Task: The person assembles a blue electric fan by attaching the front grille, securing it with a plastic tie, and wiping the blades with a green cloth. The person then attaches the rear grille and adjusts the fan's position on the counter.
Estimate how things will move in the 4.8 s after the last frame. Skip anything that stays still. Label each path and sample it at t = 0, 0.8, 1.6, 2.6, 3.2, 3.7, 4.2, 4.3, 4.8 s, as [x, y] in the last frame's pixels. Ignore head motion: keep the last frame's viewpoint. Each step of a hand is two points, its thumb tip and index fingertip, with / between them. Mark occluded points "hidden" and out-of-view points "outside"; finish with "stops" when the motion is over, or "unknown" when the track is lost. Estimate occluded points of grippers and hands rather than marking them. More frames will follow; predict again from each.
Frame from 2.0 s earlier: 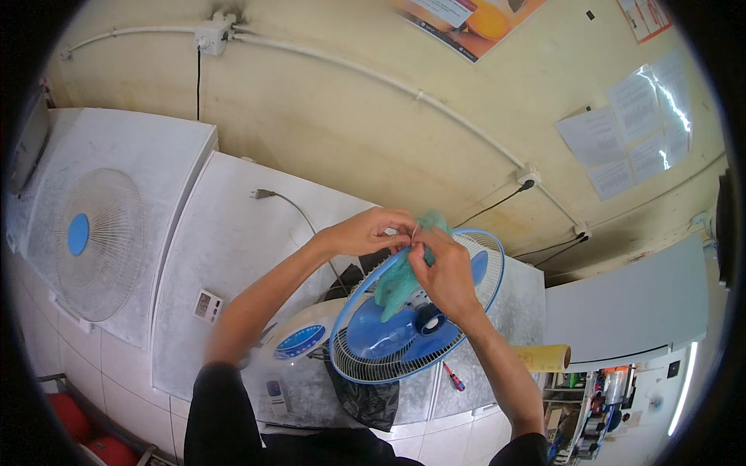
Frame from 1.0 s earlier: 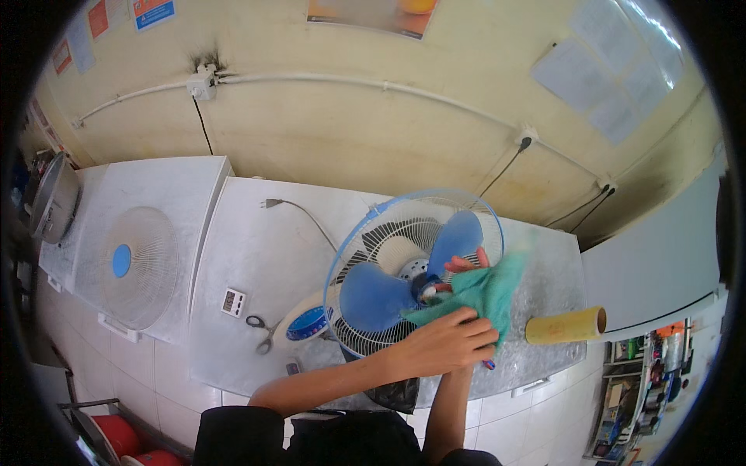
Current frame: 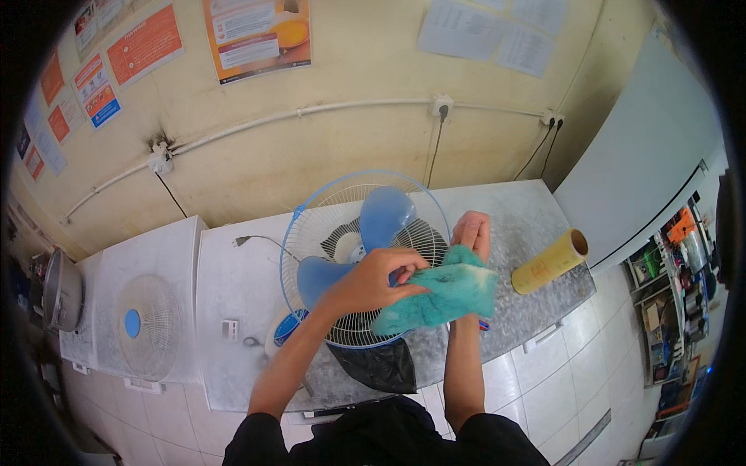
green cloth: [445, 294] [381, 268] [280, 228] [285, 222] [360, 210] [276, 205] [312, 207] [313, 207] [329, 215]
blue-bladed electric fan: [366, 254] [366, 254] [353, 272] [347, 267] [345, 269] [342, 268] [353, 276] [351, 275] [353, 281]
left hand: [419, 296]/[424, 273] [292, 213]/[282, 189] [308, 226]/[315, 212] [307, 222]/[317, 212] [305, 221]/[308, 214] [308, 223]/[312, 209] [312, 221]/[315, 210] [311, 219]/[311, 206] [310, 222]/[305, 207]
right hand: [459, 219]/[454, 219] [379, 251]/[369, 237] [293, 237]/[292, 229] [294, 232]/[293, 220] [371, 217]/[375, 198] [294, 228]/[281, 215] [321, 220]/[321, 213] [322, 223]/[317, 216] [334, 226]/[326, 212]

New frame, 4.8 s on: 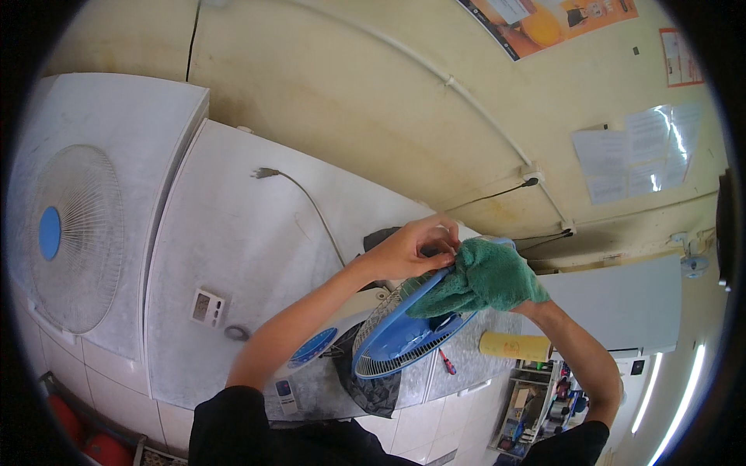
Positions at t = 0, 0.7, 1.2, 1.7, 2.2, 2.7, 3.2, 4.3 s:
green cloth: [480, 277] [480, 280] [481, 279] [477, 281] [503, 300] [494, 308] [493, 317] [493, 317]
blue-bladed electric fan: [420, 322] [419, 323] [419, 322] [417, 321] [424, 316] [428, 307] [427, 314] [427, 314]
left hand: [448, 263]/[454, 244] [451, 267]/[452, 241] [456, 266]/[458, 239] [456, 268]/[456, 242] [418, 290]/[426, 246] [385, 304]/[393, 279] [440, 264]/[451, 235] [113, 289]/[91, 279]
right hand: [471, 286]/[465, 260] [467, 280]/[462, 259] [467, 278]/[463, 262] [461, 282]/[458, 265] [547, 321]/[541, 300] [474, 323]/[480, 311] [507, 276]/[522, 263] [496, 299]/[502, 288]

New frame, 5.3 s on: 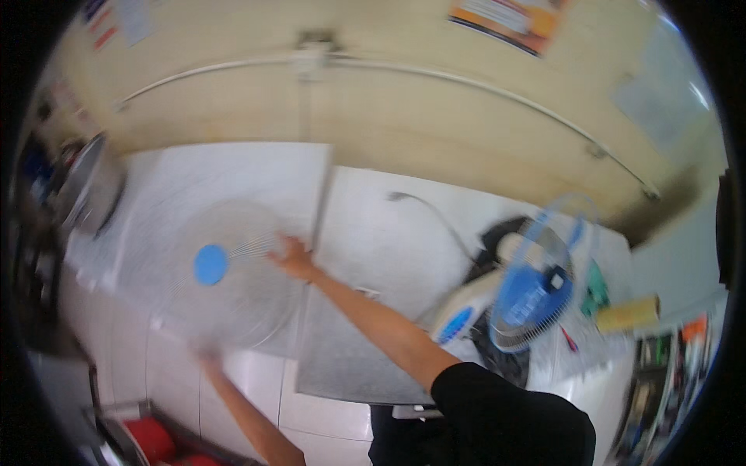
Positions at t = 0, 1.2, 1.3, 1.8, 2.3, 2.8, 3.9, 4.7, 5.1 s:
white wire fan grille with blue cap: [231, 271] [231, 194] [259, 198] [331, 199] [529, 221] [515, 226] [517, 230] [520, 238] [512, 245]
blue-bladed electric fan: [539, 285] [488, 248] [480, 245] [476, 246] [475, 256] stops
left hand: [191, 335]/[196, 327] [145, 398]/[124, 360] [160, 391]/[141, 347] [234, 376]/[224, 327] [413, 234]/[424, 224] [435, 226]/[409, 213] [447, 224]/[429, 223] [475, 157]/[453, 156] [493, 153]/[487, 157]
right hand: [270, 254]/[283, 231] [506, 228]/[508, 196] [496, 222]/[496, 190] [501, 212]/[503, 187] [593, 221]/[588, 208] [572, 238]/[577, 226] [572, 221]/[578, 220] [567, 165]/[564, 160] [529, 154]/[524, 166]

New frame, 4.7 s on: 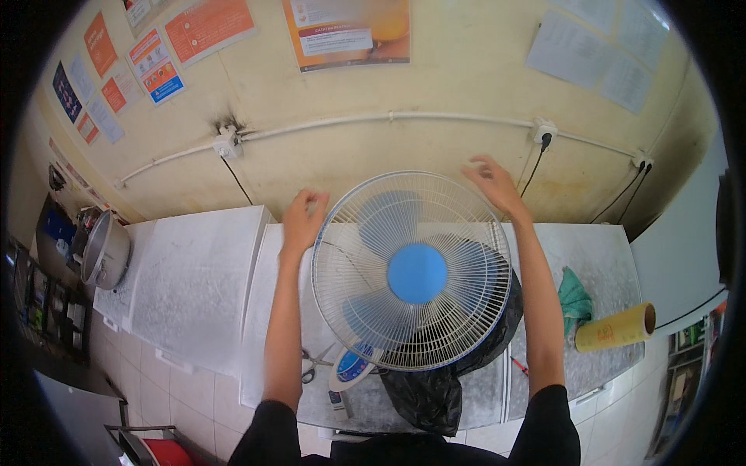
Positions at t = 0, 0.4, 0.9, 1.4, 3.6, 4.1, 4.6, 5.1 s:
white wire fan grille with blue cap: [414, 271] [417, 277] [415, 292] [411, 362] [447, 289] stops
blue-bladed electric fan: [416, 282] [416, 282] [416, 282] [416, 282] [416, 282] [416, 282] [416, 282] [432, 294]
left hand: [331, 202]/[318, 204] [368, 187]/[372, 191] [359, 212]/[353, 201] [348, 313]/[342, 297] [387, 276]/[373, 244] [389, 275]/[379, 247] [389, 281]/[381, 253] [398, 289]/[386, 260]
right hand: [463, 172]/[474, 164] [413, 175]/[424, 186] [477, 210]/[489, 196] [503, 360]/[500, 353] [529, 274]/[523, 265] [528, 270]/[524, 264] [491, 193]/[489, 201] [487, 196]/[493, 208]

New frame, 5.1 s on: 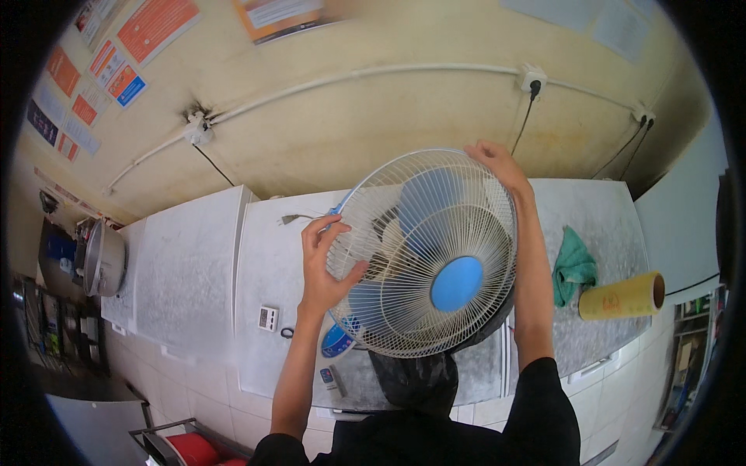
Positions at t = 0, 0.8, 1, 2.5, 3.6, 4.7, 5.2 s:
white wire fan grille with blue cap: [429, 259] [422, 263] [418, 263] [412, 258] [414, 269] stops
blue-bladed electric fan: [422, 259] [428, 267] [429, 271] [422, 272] [429, 268] stops
left hand: [366, 262]/[348, 231] [384, 272]/[352, 240] [385, 275]/[352, 243] [369, 192]/[374, 200] [371, 193]/[379, 181] [348, 225]/[348, 203] [343, 219]/[343, 214]
right hand: [466, 149]/[474, 163] [379, 174]/[394, 169] [380, 178]/[394, 172] [384, 206]/[389, 182] [392, 196]/[395, 180] [385, 202]/[395, 185] [360, 247]/[356, 229]

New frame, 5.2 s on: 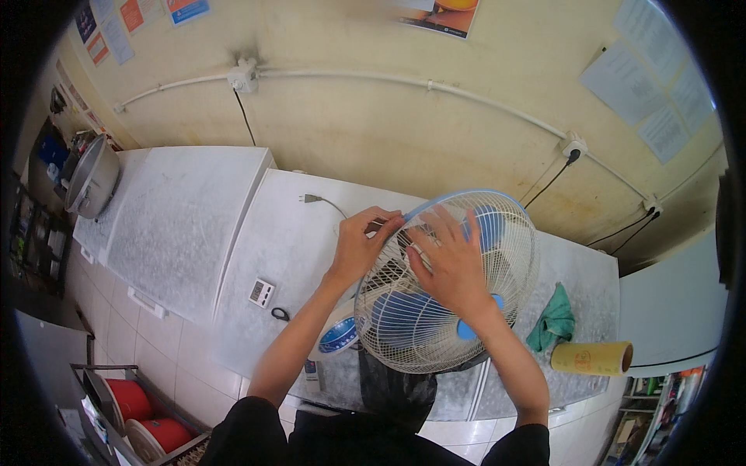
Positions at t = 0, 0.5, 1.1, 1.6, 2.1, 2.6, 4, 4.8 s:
white wire fan grille with blue cap: [448, 289] [444, 290] [444, 292] [460, 288] [462, 287] [455, 284] [429, 284] [426, 289]
blue-bladed electric fan: [436, 287] [434, 288] [434, 285] [452, 283] [456, 284] [446, 284] [415, 283] [411, 287]
left hand: [397, 222]/[395, 216] [391, 216]/[393, 218] [396, 222]/[394, 221] [487, 242]/[472, 186] [436, 250]/[434, 187] [407, 287]/[366, 218] [355, 361]/[343, 332] [355, 367]/[349, 343]
right hand: [410, 255]/[414, 237] [408, 265]/[407, 244] [435, 257]/[441, 231] [521, 210]/[515, 206] [529, 293]/[520, 285] [527, 283]/[513, 281] [461, 363]/[497, 342] [388, 372]/[399, 364]

